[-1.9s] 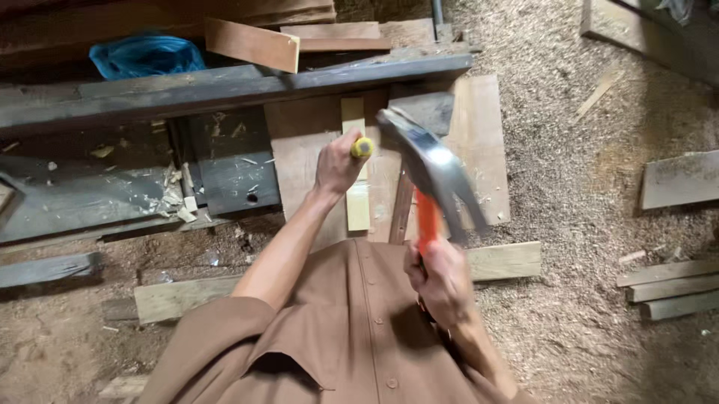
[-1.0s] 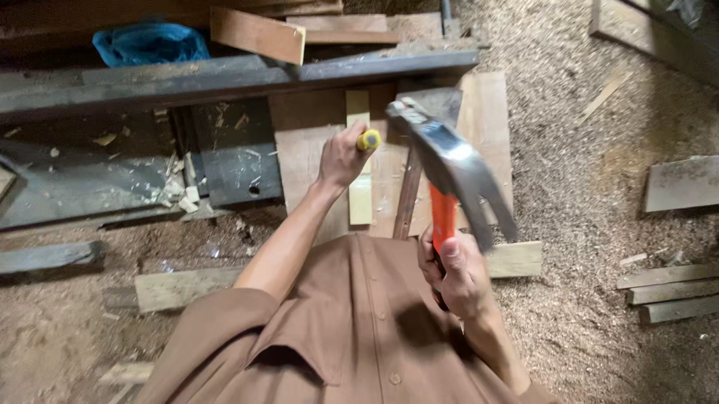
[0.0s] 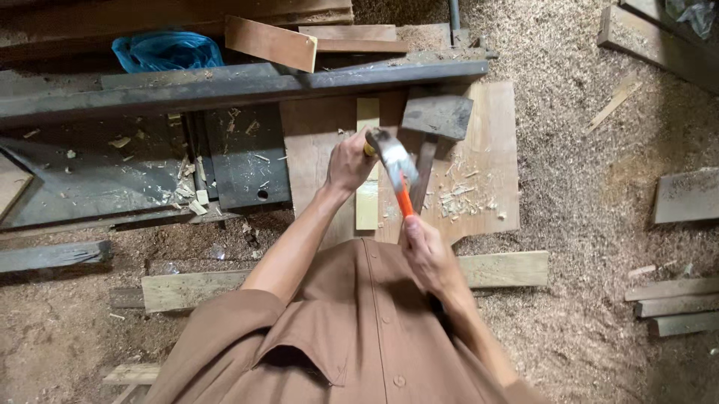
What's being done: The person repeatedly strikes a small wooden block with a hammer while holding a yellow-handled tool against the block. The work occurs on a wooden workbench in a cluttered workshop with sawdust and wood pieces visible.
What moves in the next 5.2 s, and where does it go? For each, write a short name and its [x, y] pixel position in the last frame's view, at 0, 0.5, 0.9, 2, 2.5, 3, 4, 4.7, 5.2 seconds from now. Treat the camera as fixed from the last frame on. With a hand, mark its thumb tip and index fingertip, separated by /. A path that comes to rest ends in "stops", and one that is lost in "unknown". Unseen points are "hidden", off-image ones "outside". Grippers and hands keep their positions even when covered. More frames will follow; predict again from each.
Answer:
claw hammer with orange handle: [402, 193] [394, 188] [401, 189] [420, 189] [388, 207] [357, 194] [379, 213] [388, 218] [388, 198]
yellow-handled chisel: [368, 149] [363, 147] [366, 146] [365, 161] [355, 161] [354, 157] [352, 147] [349, 142] [360, 144]
left hand: [379, 147]/[376, 136] [377, 145]/[376, 140] [379, 140]/[378, 129] [375, 161]/[367, 159] [365, 162]/[376, 158] [364, 157]/[366, 159] [366, 147]/[371, 140] [372, 145]/[378, 142] [372, 146]/[373, 143]
right hand: [415, 221]/[410, 251] [410, 220]/[406, 246] [408, 217]/[407, 245] [434, 232]/[421, 263] [399, 235]/[397, 263] [375, 229]/[376, 256] [378, 250]/[376, 269] [394, 251]/[383, 271] [400, 243]/[392, 267]

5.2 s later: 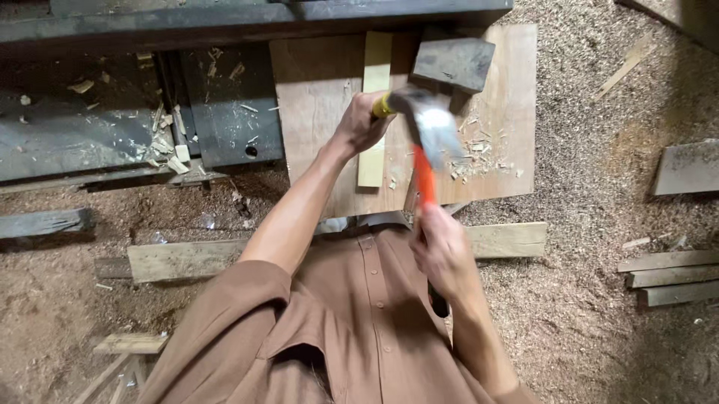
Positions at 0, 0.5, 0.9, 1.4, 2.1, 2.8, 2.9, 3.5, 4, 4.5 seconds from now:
claw hammer with orange handle: [424, 166] [421, 168] [432, 164] [458, 176] [453, 172] [422, 171] [436, 170] [418, 160] [427, 164] [406, 168]
right hand: [438, 215]/[423, 241] [433, 213]/[422, 242] [444, 212]/[426, 239] [450, 216]/[431, 239] [450, 211]/[430, 238] [430, 213]/[416, 240] [435, 214]/[419, 239] [430, 207]/[417, 236] [429, 208]/[412, 234] [415, 208]/[408, 232]

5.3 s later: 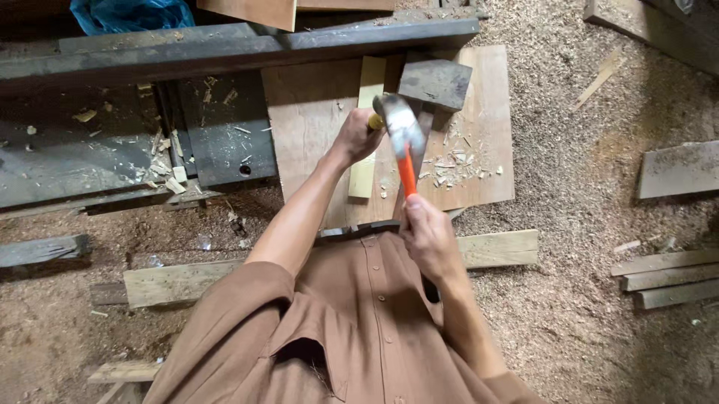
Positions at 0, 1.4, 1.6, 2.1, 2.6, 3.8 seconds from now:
claw hammer with orange handle: [406, 166] [413, 164] [425, 160] [433, 167] [446, 178] [417, 180]
yellow-handled chisel: [375, 121] [365, 115] [349, 118] [348, 124] [386, 134] [380, 137]
left hand: [386, 121]/[383, 127] [378, 120]/[369, 127] [375, 116]/[368, 129] [370, 125]/[361, 137] [387, 136]/[388, 135] [389, 137]/[394, 136]
right hand: [416, 203]/[407, 233] [418, 201]/[407, 231] [435, 189]/[422, 223] [442, 205]/[431, 232] [442, 217]/[427, 242] [426, 207]/[421, 235]

